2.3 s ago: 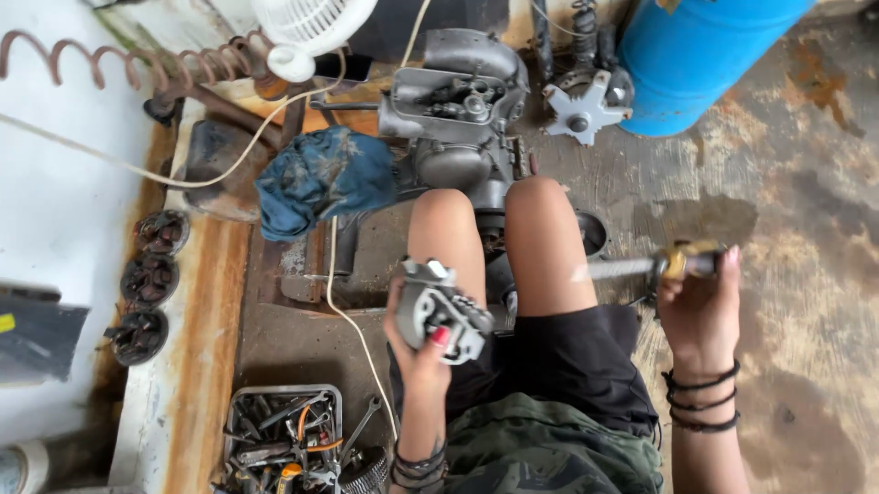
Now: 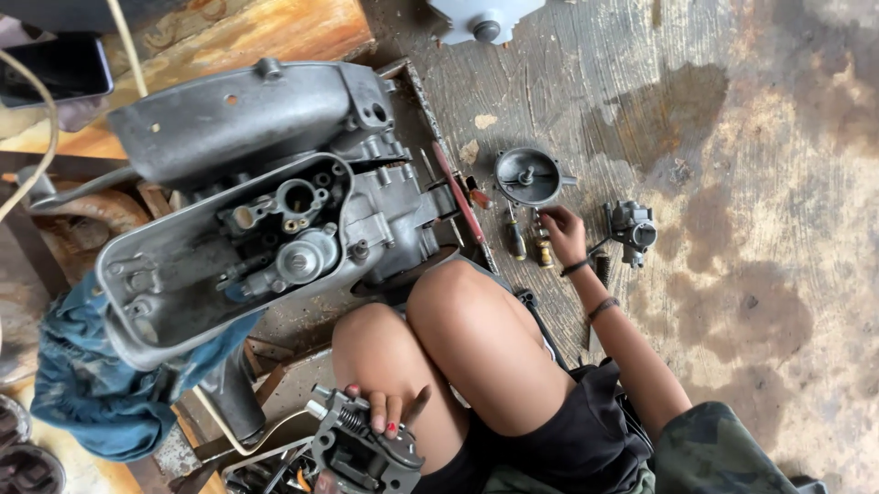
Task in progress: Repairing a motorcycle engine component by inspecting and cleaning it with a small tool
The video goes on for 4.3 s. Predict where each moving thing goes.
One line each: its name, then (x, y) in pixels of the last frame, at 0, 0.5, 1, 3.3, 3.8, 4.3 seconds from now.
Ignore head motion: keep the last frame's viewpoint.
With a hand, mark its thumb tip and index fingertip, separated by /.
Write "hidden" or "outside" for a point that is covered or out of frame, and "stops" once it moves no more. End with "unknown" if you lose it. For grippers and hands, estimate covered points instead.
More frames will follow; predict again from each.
right hand: (542, 215)/(539, 208) (546, 233)/(538, 230) (541, 245)/(535, 241) (558, 292)/(569, 283) (600, 291)/(606, 283) (618, 268)/(644, 257)

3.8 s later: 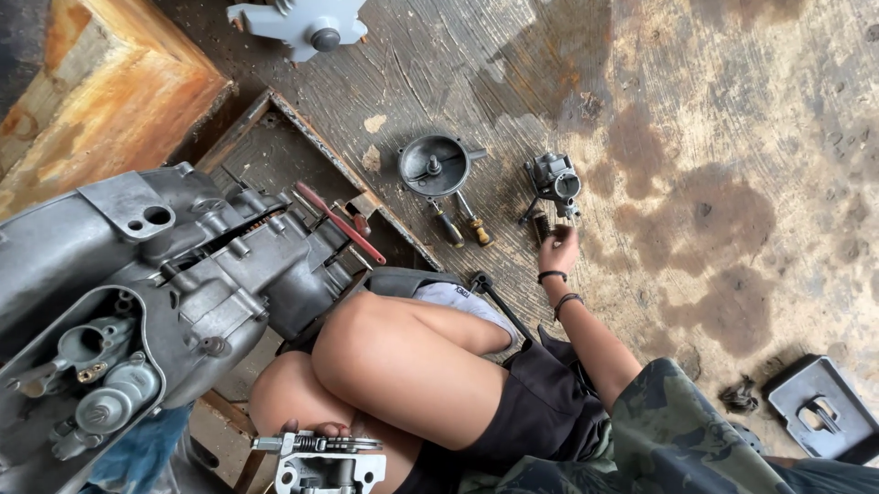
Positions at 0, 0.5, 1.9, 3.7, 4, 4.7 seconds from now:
grey metal cylinder head cover with rocker arms: hidden hidden outside (321, 294) (312, 375) outside
right hand: (554, 238)/(557, 229) (560, 212)/(581, 193) outside (344, 311)/(347, 276) (299, 396)/(297, 357) outside

